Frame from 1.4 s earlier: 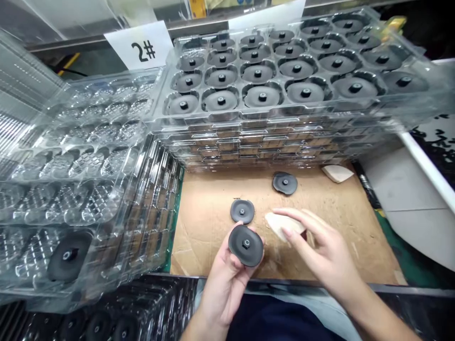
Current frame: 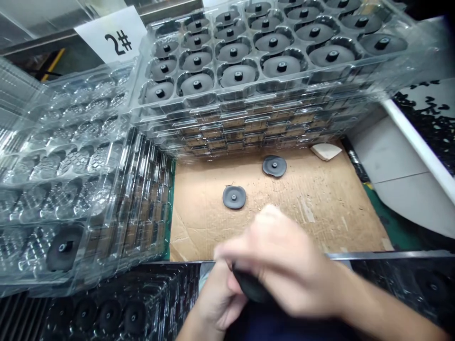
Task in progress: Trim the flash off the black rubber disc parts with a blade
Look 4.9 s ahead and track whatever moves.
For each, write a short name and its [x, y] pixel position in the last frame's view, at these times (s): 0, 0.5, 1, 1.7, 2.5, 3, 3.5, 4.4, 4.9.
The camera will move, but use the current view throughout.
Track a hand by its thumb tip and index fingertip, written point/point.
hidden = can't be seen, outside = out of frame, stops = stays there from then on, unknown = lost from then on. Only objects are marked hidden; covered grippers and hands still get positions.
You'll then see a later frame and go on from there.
black rubber disc: [236, 232] [235, 235] [232, 239] [238, 260] [240, 257] [228, 236] [234, 251] [234, 249] [256, 265]
cream triangular pad: [261, 231] [265, 230] [261, 244] [247, 298] [273, 264] [268, 249] [247, 283] [244, 284] [247, 258]
right hand: [248, 254]/[227, 252] [267, 237]/[261, 221] [259, 234]/[251, 229] [245, 275]/[222, 276] [274, 278]/[252, 276] [271, 241]/[262, 238] [242, 270]/[223, 271] [241, 269]/[222, 272] [280, 265]/[257, 264]

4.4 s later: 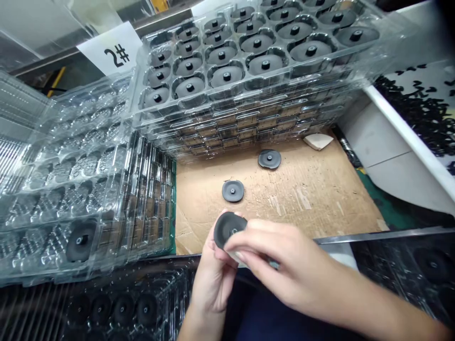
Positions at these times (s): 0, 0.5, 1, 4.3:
black rubber disc: [230, 231] [248, 241] hidden [245, 249]
cream triangular pad: [236, 255] [239, 233] [241, 214] [237, 224]
left hand: [234, 236]/[231, 210] [243, 253]/[244, 213] unknown
right hand: [234, 242]/[217, 247] [267, 235]/[248, 237] [253, 217]/[236, 222] [263, 244]/[237, 228]

